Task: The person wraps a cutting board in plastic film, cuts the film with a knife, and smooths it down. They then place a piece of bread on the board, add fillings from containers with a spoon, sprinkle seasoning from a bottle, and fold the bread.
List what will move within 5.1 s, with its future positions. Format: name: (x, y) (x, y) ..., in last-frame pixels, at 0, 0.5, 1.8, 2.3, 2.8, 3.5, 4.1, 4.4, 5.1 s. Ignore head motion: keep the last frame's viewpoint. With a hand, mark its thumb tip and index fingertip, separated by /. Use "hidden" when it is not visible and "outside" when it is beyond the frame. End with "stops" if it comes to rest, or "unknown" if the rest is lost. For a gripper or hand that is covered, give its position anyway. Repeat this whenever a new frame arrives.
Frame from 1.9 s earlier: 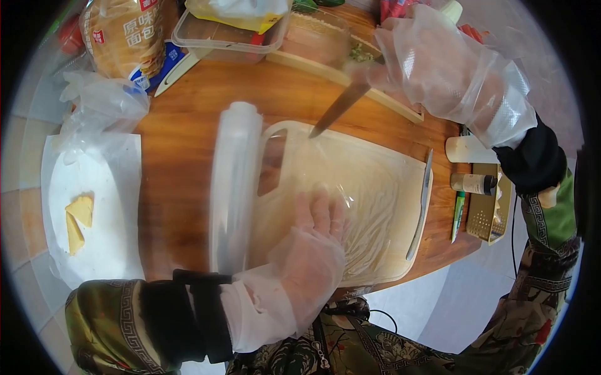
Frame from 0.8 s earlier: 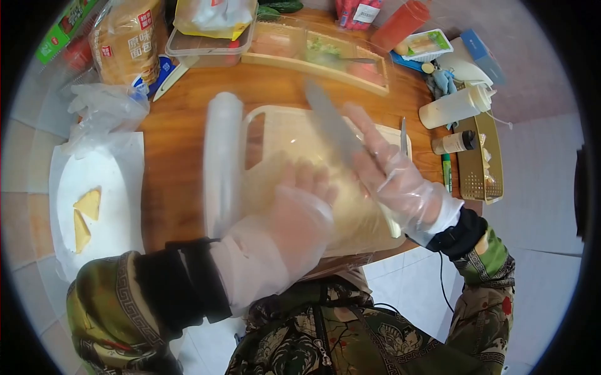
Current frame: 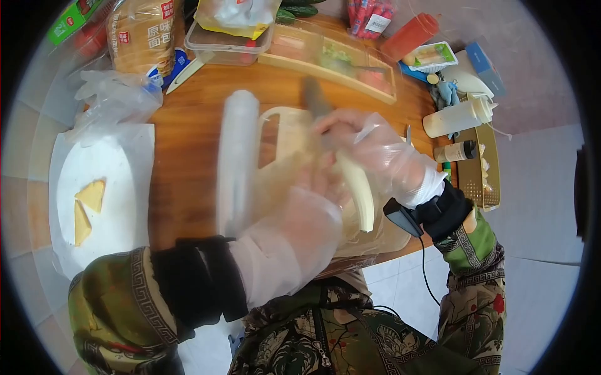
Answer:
roll of plastic film: (237, 169) (237, 169) (237, 169) (237, 169) (239, 209) (241, 214) stops
kitchen knife with cream handle: (338, 152) (325, 162) (320, 163) (311, 169) (306, 168) (303, 155) (361, 169) (346, 192) (314, 190)
sheet of clear plastic film: (319, 195) (317, 201) (309, 201) (310, 207) stops
left hand: (333, 230)/(338, 190) (319, 267)/(326, 234) (312, 276)/(327, 245) (255, 149)/(248, 111) (255, 155)/(247, 108) (257, 156)/(257, 105) stops
right hand: (329, 132)/(316, 134) (321, 147)/(312, 150) (312, 160)/(307, 158) (306, 170)/(301, 167) (294, 163)/(294, 157) (301, 155)/(297, 150) (363, 161)/(353, 155) (343, 186)/(343, 145) (333, 192)/(315, 152)

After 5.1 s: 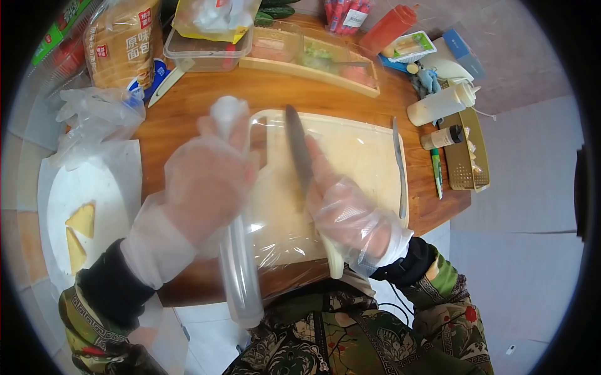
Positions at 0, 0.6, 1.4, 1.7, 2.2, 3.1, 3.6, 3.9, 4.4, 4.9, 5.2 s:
roll of plastic film: (235, 225) (235, 224) (237, 223) (234, 221) (233, 219) (230, 206) (228, 201) (223, 197) (220, 196) (218, 191) (224, 174)
kitchen knife with cream handle: (309, 190) (306, 187) (292, 175) (295, 172) (323, 164) (422, 142) hidden hidden hidden hidden hidden
sheet of clear plastic film: (302, 208) (302, 208) (302, 208) (302, 208) (302, 208) (302, 208) (325, 177) (319, 174) stops
left hand: (247, 162)/(241, 110) (247, 161)/(241, 112) (250, 158)/(246, 106) (246, 160)/(243, 108) (242, 163)/(239, 113) (240, 142)/(229, 88) (240, 126)/(213, 92) (225, 129)/(233, 109) (217, 128)/(231, 109) (205, 121)/(217, 91) (229, 90)/(208, 65)
right hand: (328, 191)/(307, 153) (345, 172)/(314, 142) (291, 163)/(304, 121) (299, 153)/(305, 104) (329, 148)/(325, 116) (424, 147)/(423, 142) (371, 121)/(373, 124) (370, 120)/(373, 123) (370, 116)/(376, 120) (374, 115)/(379, 119) (382, 112)/(385, 120)

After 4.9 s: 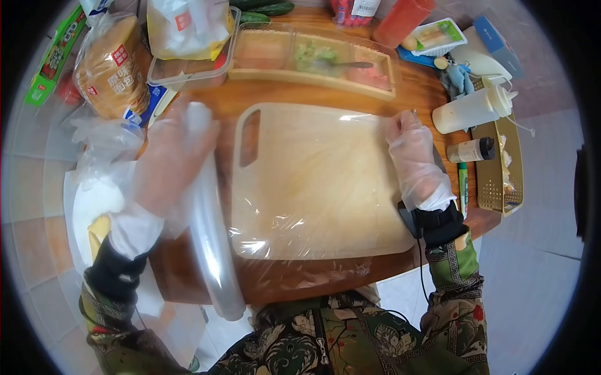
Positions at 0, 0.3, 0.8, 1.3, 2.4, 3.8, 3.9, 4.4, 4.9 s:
roll of plastic film: (207, 212) (207, 199) (215, 207) (215, 207) (215, 207) (209, 207) stops
sheet of clear plastic film: (312, 194) (312, 192) (311, 191) (310, 192) (313, 186) (314, 184) (314, 184) (314, 182) (315, 187)
left hand: (196, 142)/(201, 113) (213, 111)/(192, 85) (245, 123)/(236, 93) (289, 113)/(275, 107) (278, 97)/(273, 94) (211, 150)/(178, 126) (213, 151)/(189, 121) (219, 146)/(200, 124) (218, 148)/(214, 136)
right hand: (387, 122)/(394, 127) (398, 119)/(402, 127) (398, 118)/(403, 125) (400, 121)/(404, 129) (386, 111)/(396, 114) (397, 141)/(393, 126) (400, 140)/(395, 125) (403, 143)/(393, 127) (408, 148)/(397, 124)

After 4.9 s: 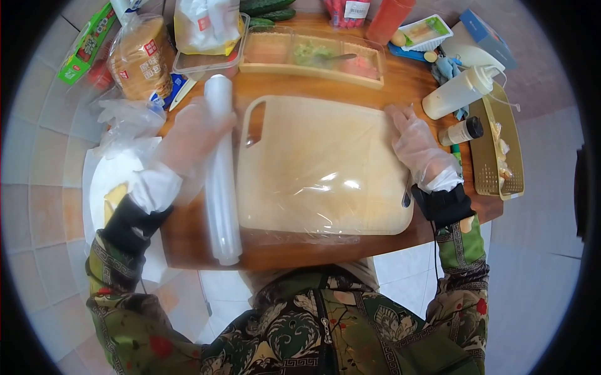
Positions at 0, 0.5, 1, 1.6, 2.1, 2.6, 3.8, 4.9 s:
cream cutting board: (325, 164) (325, 164) (325, 164) (320, 166) (321, 175) (326, 179) stops
slim metal table knife: (408, 164) (412, 154) (417, 126) (414, 112) stops
left hand: (229, 124)/(226, 116) (225, 117)/(222, 110) (233, 118)/(217, 114) (233, 120)/(227, 114) (233, 122)/(220, 113) (252, 97)/(235, 82) (265, 95)/(270, 94) (278, 95)/(276, 93)
right hand: (398, 131)/(387, 109) (411, 167)/(409, 148) (400, 142)/(395, 121) (398, 133)/(384, 113) (402, 140)/(388, 119) (393, 125)/(396, 132) (380, 111)/(388, 118) (388, 105)/(393, 103)

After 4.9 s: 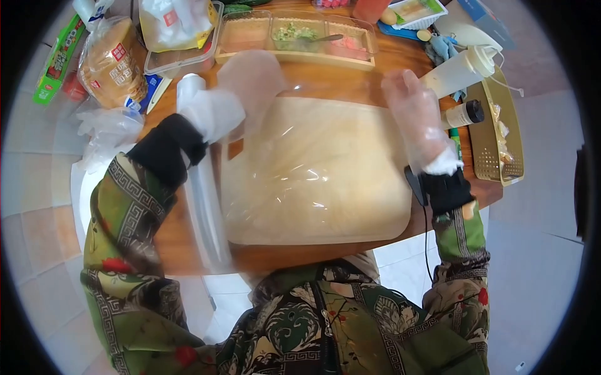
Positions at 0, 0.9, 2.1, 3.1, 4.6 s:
kitchen knife with cream handle: (421, 117) (421, 117) (431, 141) (428, 181) (268, 231)
left hand: (259, 85)/(257, 82) (252, 98)/(265, 92) (194, 118)/(172, 104) (216, 123)/(210, 110) (220, 129)/(199, 106)
right hand: (381, 88)/(386, 85) (367, 229)/(361, 222) (434, 149)/(437, 143) (424, 205)/(439, 156) (272, 250)/(260, 227)

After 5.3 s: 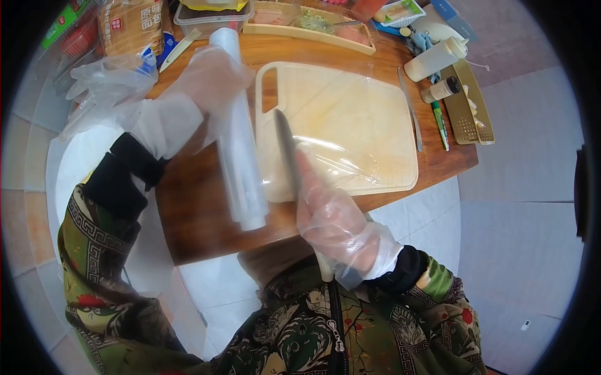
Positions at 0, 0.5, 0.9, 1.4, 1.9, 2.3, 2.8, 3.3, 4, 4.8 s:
kitchen knife with cream handle: (298, 192) (292, 188) (290, 186) (288, 186) (288, 186) (289, 194) (292, 207) (293, 207) (414, 161) (421, 112)
left hand: (239, 87)/(239, 73) (231, 88)/(243, 75) (236, 87)/(242, 77) (240, 81)/(245, 73) (231, 95)/(249, 88) (233, 90)/(247, 85) (236, 85)/(247, 82) (238, 85)/(244, 77) (245, 85)/(242, 61) (252, 79)/(228, 67)
right hand: (319, 187)/(286, 168) (274, 182)/(262, 135) (305, 206)/(302, 152) (290, 203)/(294, 143) (294, 204)/(292, 147) (295, 211)/(292, 153) (317, 223)/(317, 207) (313, 223)/(296, 186) (403, 179)/(416, 121) (423, 111)/(422, 94)

